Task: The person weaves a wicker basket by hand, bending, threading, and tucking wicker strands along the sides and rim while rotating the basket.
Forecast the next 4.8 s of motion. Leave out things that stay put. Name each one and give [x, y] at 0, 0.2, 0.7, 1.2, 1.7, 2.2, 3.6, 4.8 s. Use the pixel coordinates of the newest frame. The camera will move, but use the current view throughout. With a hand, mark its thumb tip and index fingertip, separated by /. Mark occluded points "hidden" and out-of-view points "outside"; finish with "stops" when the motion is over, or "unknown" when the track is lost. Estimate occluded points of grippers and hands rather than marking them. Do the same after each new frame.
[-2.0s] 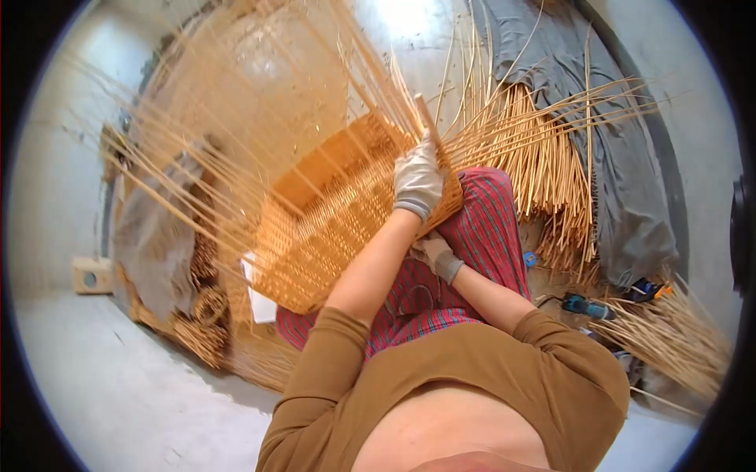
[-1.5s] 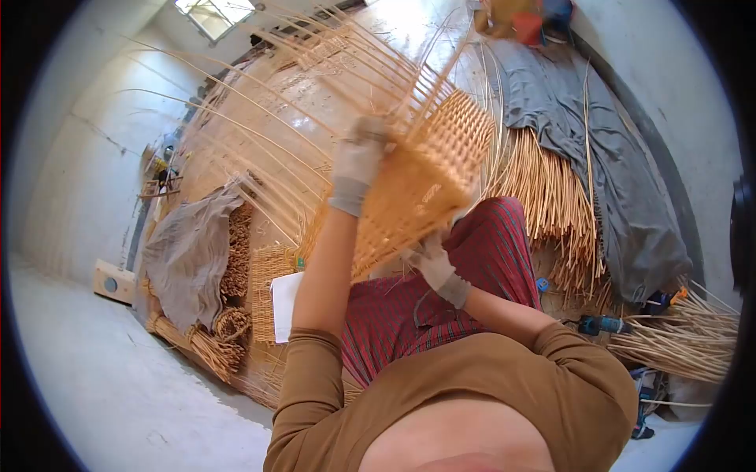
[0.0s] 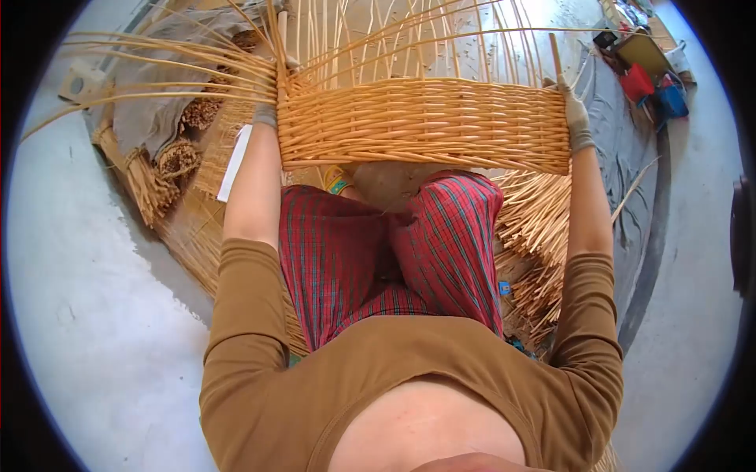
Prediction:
unfinished rectangular wicker basket: [423, 120] [421, 133] [422, 141] [423, 111] [417, 152] [412, 155] [393, 166] [411, 158]
left hand: [266, 67]/[286, 65] [267, 76]/[283, 72] [249, 100]/[266, 94] [260, 125]/[280, 133] [351, 182]/[356, 179] [350, 198]/[364, 202] [283, 221]/[278, 199] [282, 173]/[276, 162]
right hand: [559, 76]/[544, 83] [568, 94]/[550, 97] [596, 129]/[559, 115] [547, 86]/[534, 92] [450, 149]/[464, 116] [374, 183]/[394, 172] [276, 314]/[271, 301] [245, 281]/[227, 264]

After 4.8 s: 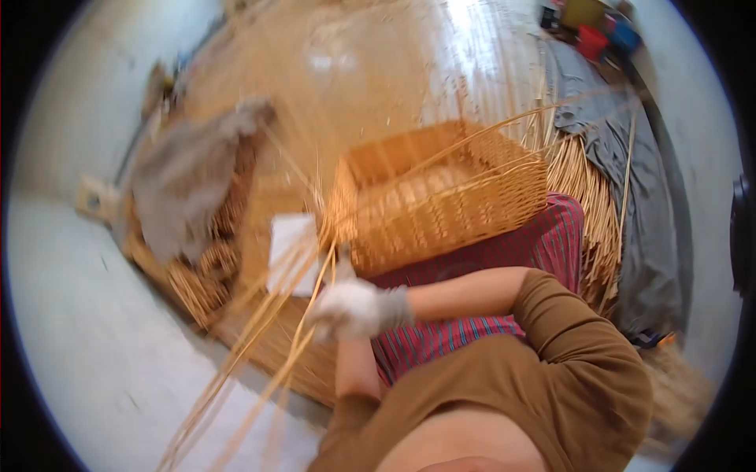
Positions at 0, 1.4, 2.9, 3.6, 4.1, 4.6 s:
unfinished rectangular wicker basket: [437, 197] [380, 208] [378, 221] [403, 202] [399, 203] [423, 198]
left hand: [331, 243]/[323, 235] [313, 208]/[303, 199] [288, 244]/[282, 233] [313, 209]/[294, 204] [319, 208]/[299, 208] [339, 228]/[318, 219]
right hand: [326, 336]/[306, 324] [239, 244]/[223, 224] [275, 308]/[272, 299] [368, 182]/[366, 181] [354, 193]/[352, 192] [397, 204]/[391, 199]

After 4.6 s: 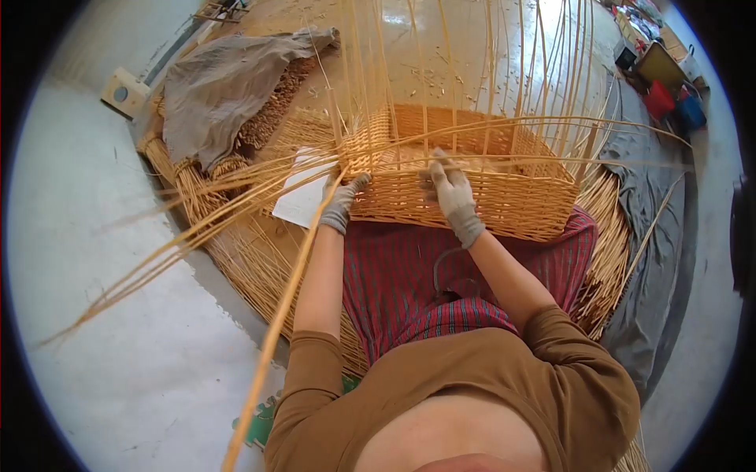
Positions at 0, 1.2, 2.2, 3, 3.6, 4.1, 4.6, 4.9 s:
unfinished rectangular wicker basket: [461, 169] [454, 167] [455, 162] [472, 164] [487, 170] [501, 171] [499, 166] [481, 164]
left hand: [368, 169]/[349, 155] [358, 170]/[359, 170] [422, 167]/[414, 178] [507, 188]/[510, 154] [545, 205]/[566, 175] [571, 200]/[579, 157] [532, 181]/[535, 175] [583, 124]/[582, 119]
right hand: [436, 165]/[430, 157] [369, 135]/[393, 101] [488, 148]/[489, 132] [563, 190]/[561, 187] [583, 154]/[593, 141] [632, 202]/[624, 185] [564, 175]/[565, 166] [562, 169]/[571, 173]

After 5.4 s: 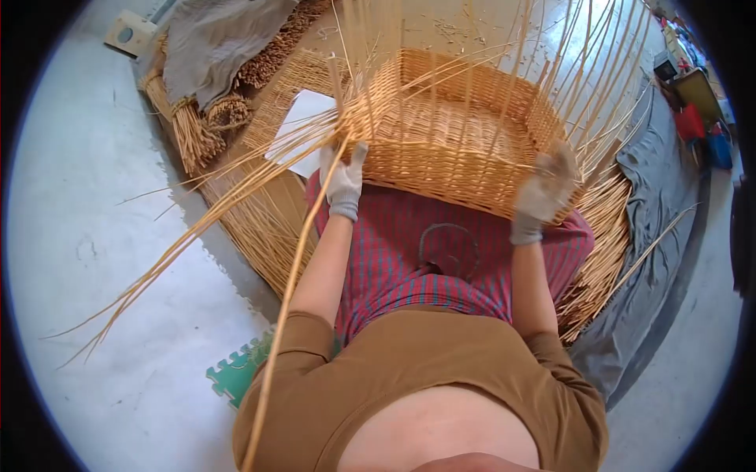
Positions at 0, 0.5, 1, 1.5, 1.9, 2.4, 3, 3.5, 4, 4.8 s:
unfinished rectangular wicker basket: [455, 132] [468, 136] [471, 137] [472, 134] [468, 130] [468, 130] [457, 134] [468, 134] [468, 135] [444, 133]
left hand: [349, 146]/[327, 139] [358, 156]/[346, 129] [359, 160]/[351, 134] [396, 140]/[408, 122] [406, 126]/[410, 126] [404, 125]/[411, 123] [439, 168]/[454, 146] [484, 174]/[512, 149] [531, 182]/[557, 155] [334, 166]/[330, 154]
right hand: [534, 161]/[553, 152] [379, 80]/[425, 84] [396, 121]/[392, 107] [436, 118]/[442, 97] [439, 180]/[435, 166] [455, 109]/[474, 85] [483, 124]/[489, 107] [531, 124]/[548, 94] [604, 156]/[609, 139] [309, 227]/[294, 209]

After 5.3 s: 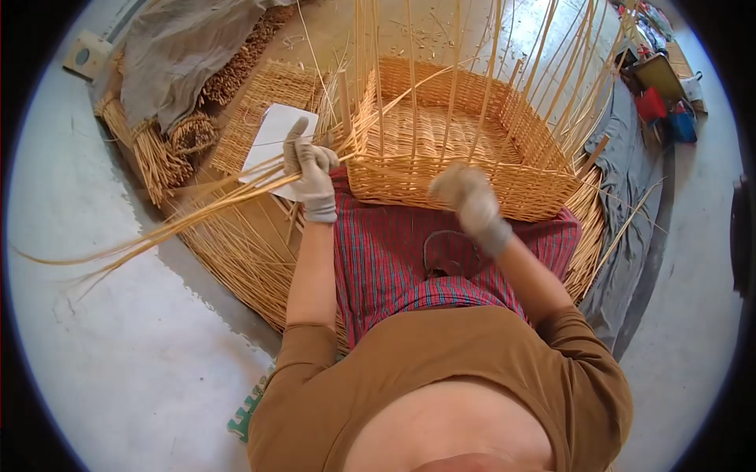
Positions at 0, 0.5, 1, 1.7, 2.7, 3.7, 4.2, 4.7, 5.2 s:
left hand: [303, 141]/[306, 122] [371, 143]/[348, 132] [349, 141]/[347, 131] [427, 138]/[426, 149] [481, 148]/[473, 144] [493, 181]/[495, 164] [343, 174]/[336, 156] [392, 150]/[395, 124] [406, 133]/[408, 137]
right hand: [446, 185]/[440, 201] [458, 156]/[456, 148] [386, 47]/[386, 13] [453, 88]/[451, 58] [544, 161]/[561, 143] [581, 181]/[600, 171] [337, 262]/[300, 270] [474, 143]/[478, 133] [503, 153]/[499, 142]

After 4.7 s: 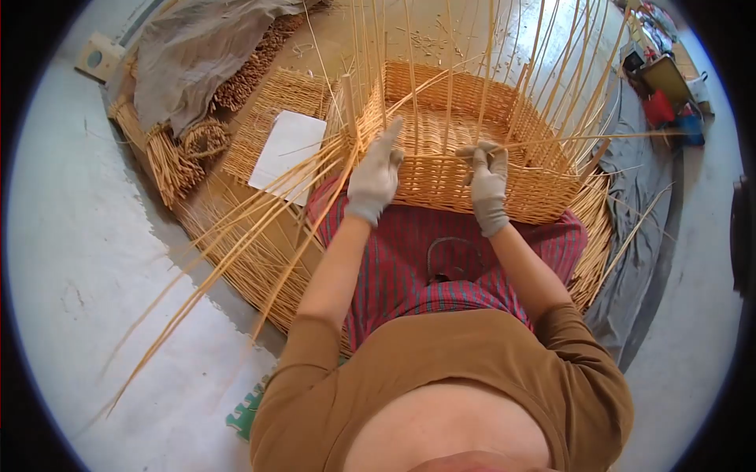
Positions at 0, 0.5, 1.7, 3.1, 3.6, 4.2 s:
left hand: [393, 155]/[395, 130] [407, 139]/[410, 143] [473, 144]/[451, 118] [318, 173]/[311, 169] [332, 157]/[339, 152] [378, 157]/[371, 156]
right hand: [474, 148]/[477, 137] [502, 157]/[498, 146] [539, 174]/[543, 169] [447, 197]/[444, 177] [457, 153]/[445, 177] [409, 92]/[409, 85]

